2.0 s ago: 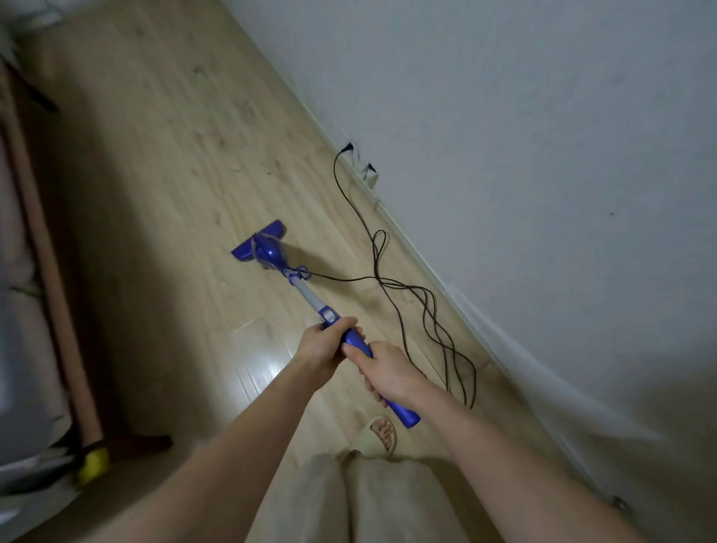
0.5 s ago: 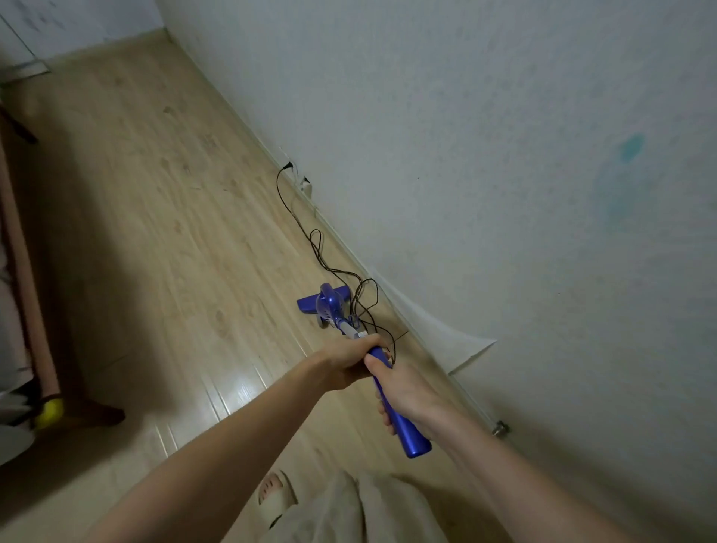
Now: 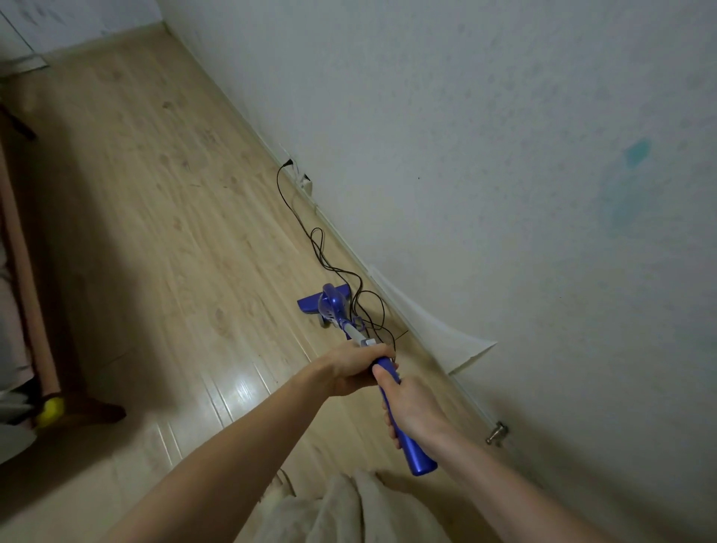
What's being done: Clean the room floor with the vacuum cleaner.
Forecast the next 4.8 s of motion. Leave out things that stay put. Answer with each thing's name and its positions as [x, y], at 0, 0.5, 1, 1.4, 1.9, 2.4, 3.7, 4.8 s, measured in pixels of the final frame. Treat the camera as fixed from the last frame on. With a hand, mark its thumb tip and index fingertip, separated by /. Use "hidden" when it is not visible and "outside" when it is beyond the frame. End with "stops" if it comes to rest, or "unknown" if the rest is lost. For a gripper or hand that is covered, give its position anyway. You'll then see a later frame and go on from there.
blue corded stick vacuum cleaner: [355, 335] [357, 325] [350, 328] [344, 305] [321, 357] [302, 377] [145, 275] [176, 303]
left hand: [395, 353]/[393, 359] [397, 342]/[395, 349] [381, 349]/[378, 351] [374, 321]/[371, 323] [359, 360]/[358, 362] [351, 367]/[352, 373] [188, 276]/[187, 284] [228, 293]/[230, 301]
right hand: [376, 366]/[381, 399] [377, 350]/[382, 387] [366, 361]/[374, 387] [360, 331]/[364, 359] [355, 368]/[374, 396] [348, 381]/[371, 413] [170, 289]/[186, 321] [209, 308]/[219, 344]

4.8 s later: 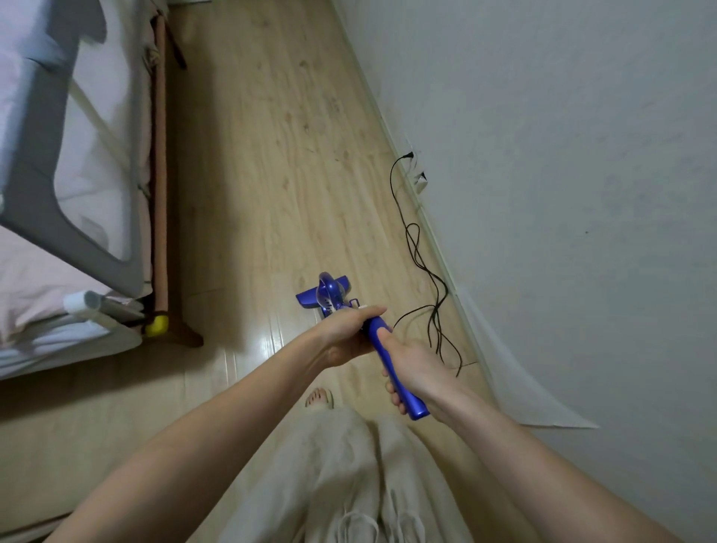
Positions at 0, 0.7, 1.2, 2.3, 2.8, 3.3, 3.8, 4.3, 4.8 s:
blue corded stick vacuum cleaner: [345, 307] [305, 226] [332, 250] [357, 262] [329, 209] [339, 217] [403, 287] [378, 275] [354, 224]
left hand: [389, 310]/[386, 317] [337, 238]/[334, 246] [371, 254]/[367, 261] [388, 275]/[382, 280] [351, 228]/[348, 236] [374, 230]/[369, 238] [418, 281]/[413, 294] [426, 295]/[421, 299] [379, 247]/[376, 250]
right hand: [382, 328]/[382, 367] [323, 273]/[333, 276] [367, 291]/[372, 291] [367, 309]/[376, 309] [331, 259]/[339, 260] [358, 261]/[363, 264] [408, 316]/[410, 316] [412, 327]/[416, 327] [366, 274]/[372, 280]

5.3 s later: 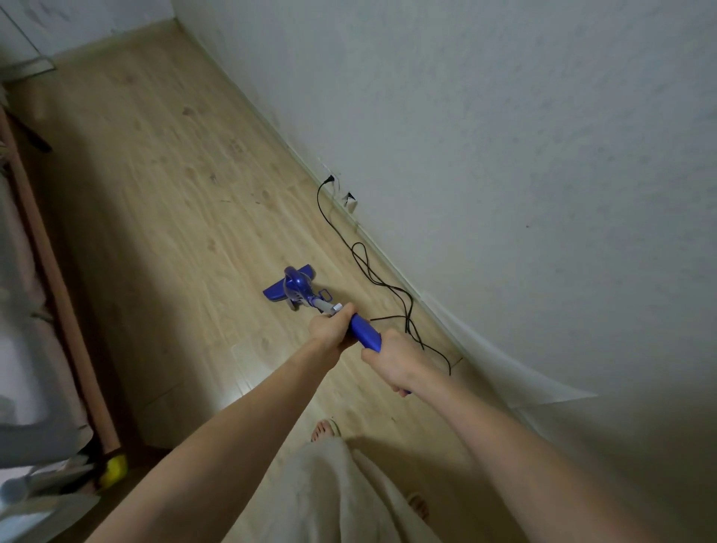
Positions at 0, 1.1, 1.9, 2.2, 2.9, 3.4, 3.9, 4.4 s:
blue corded stick vacuum cleaner: [325, 307] [370, 338] [342, 257] [397, 305] [409, 309] [352, 235] [383, 241] [421, 244]
left hand: [359, 310]/[355, 316] [397, 357]/[388, 360] [374, 264]/[370, 272] [445, 303]/[439, 307] [445, 319]/[436, 321] [382, 247]/[374, 255] [409, 244]/[404, 253] [461, 243]/[459, 245]
right hand: [366, 351]/[375, 350] [383, 396]/[393, 400] [372, 300]/[383, 302] [450, 340]/[461, 344] [441, 357]/[446, 353] [368, 275]/[378, 278] [413, 277]/[416, 277] [481, 268]/[481, 268]

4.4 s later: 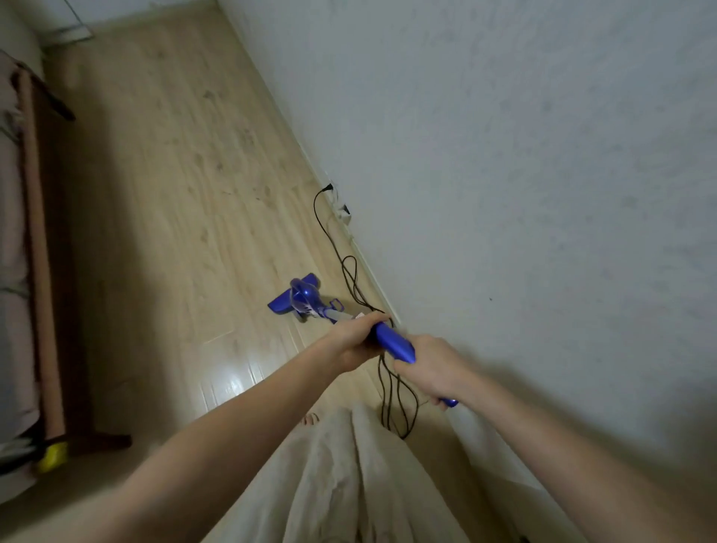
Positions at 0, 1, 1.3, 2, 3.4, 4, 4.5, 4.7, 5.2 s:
blue corded stick vacuum cleaner: [339, 317] [295, 344] [308, 377] [268, 279] [214, 396] [178, 277] [191, 246] [182, 244] [92, 217]
left hand: [390, 320]/[386, 322] [330, 337]/[330, 343] [355, 362]/[357, 365] [302, 287]/[302, 292] [249, 386]/[254, 393] [205, 275]/[209, 281] [230, 232]/[230, 238] [219, 239]/[220, 243] [131, 214]/[134, 221]
right hand: [396, 361]/[398, 359] [327, 398]/[334, 387] [358, 420]/[363, 413] [305, 313]/[310, 302] [244, 440]/[258, 421] [205, 308]/[214, 301] [234, 247]/[245, 246] [221, 257]/[232, 254] [123, 232]/[139, 228]

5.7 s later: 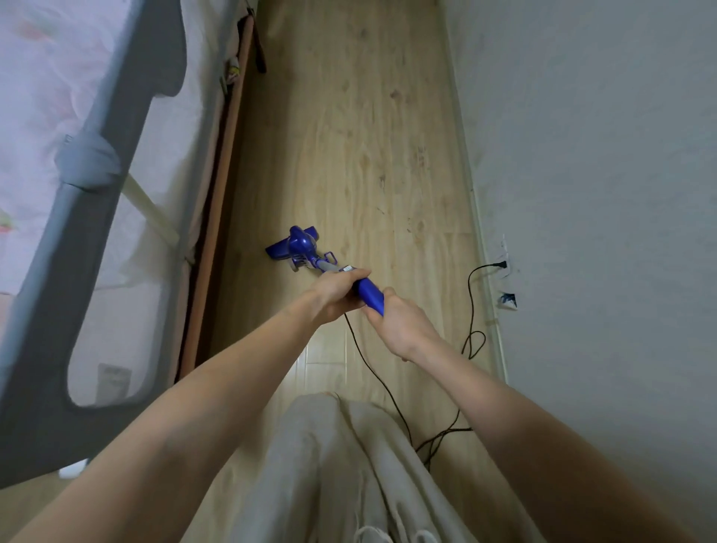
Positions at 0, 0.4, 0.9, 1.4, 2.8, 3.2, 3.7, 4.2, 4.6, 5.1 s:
blue corded stick vacuum cleaner: [330, 268] [401, 320] [362, 312] [316, 219] [321, 241] [314, 242] [296, 163] [300, 122] [317, 137] [318, 175]
left hand: [372, 272]/[368, 278] [415, 307]/[408, 317] [387, 322]/[382, 326] [345, 234]/[339, 239] [355, 255]/[352, 266] [340, 255]/[338, 261] [318, 185]/[314, 187] [323, 143]/[320, 145] [346, 155]/[342, 157] [339, 194]/[338, 201]
right hand: [366, 303]/[379, 304] [411, 343]/[424, 354] [364, 359]/[376, 363] [325, 260]/[337, 266] [331, 281]/[339, 293] [305, 279]/[317, 289] [293, 203]/[308, 205] [303, 159]/[318, 167] [327, 172]/[343, 180] [307, 208]/[315, 219]

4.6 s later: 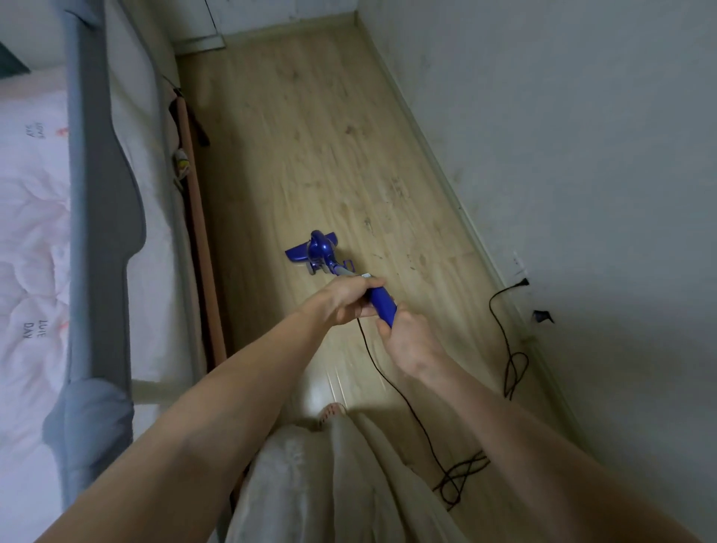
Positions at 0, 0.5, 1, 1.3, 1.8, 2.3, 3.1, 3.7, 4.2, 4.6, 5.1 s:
blue corded stick vacuum cleaner: [348, 273] [387, 347] [363, 324] [398, 316] [426, 327] [384, 223] [378, 204] [437, 290] [431, 277] [396, 216] [373, 177]
left hand: [387, 283]/[383, 287] [417, 359]/[410, 357] [386, 341]/[383, 342] [438, 325]/[434, 329] [445, 342]/[439, 341] [402, 243]/[401, 244] [405, 221]/[400, 229] [473, 306]/[467, 310] [472, 298]/[466, 302] [430, 233]/[428, 235] [402, 195]/[398, 199]
right hand: [378, 316]/[392, 312] [398, 407]/[405, 407] [369, 380]/[380, 387] [438, 370]/[442, 385] [431, 379]/[441, 395] [391, 267]/[402, 278] [391, 249]/[400, 258] [465, 336]/[471, 351] [466, 331]/[473, 340] [423, 258]/[431, 269] [390, 216]/[399, 227]

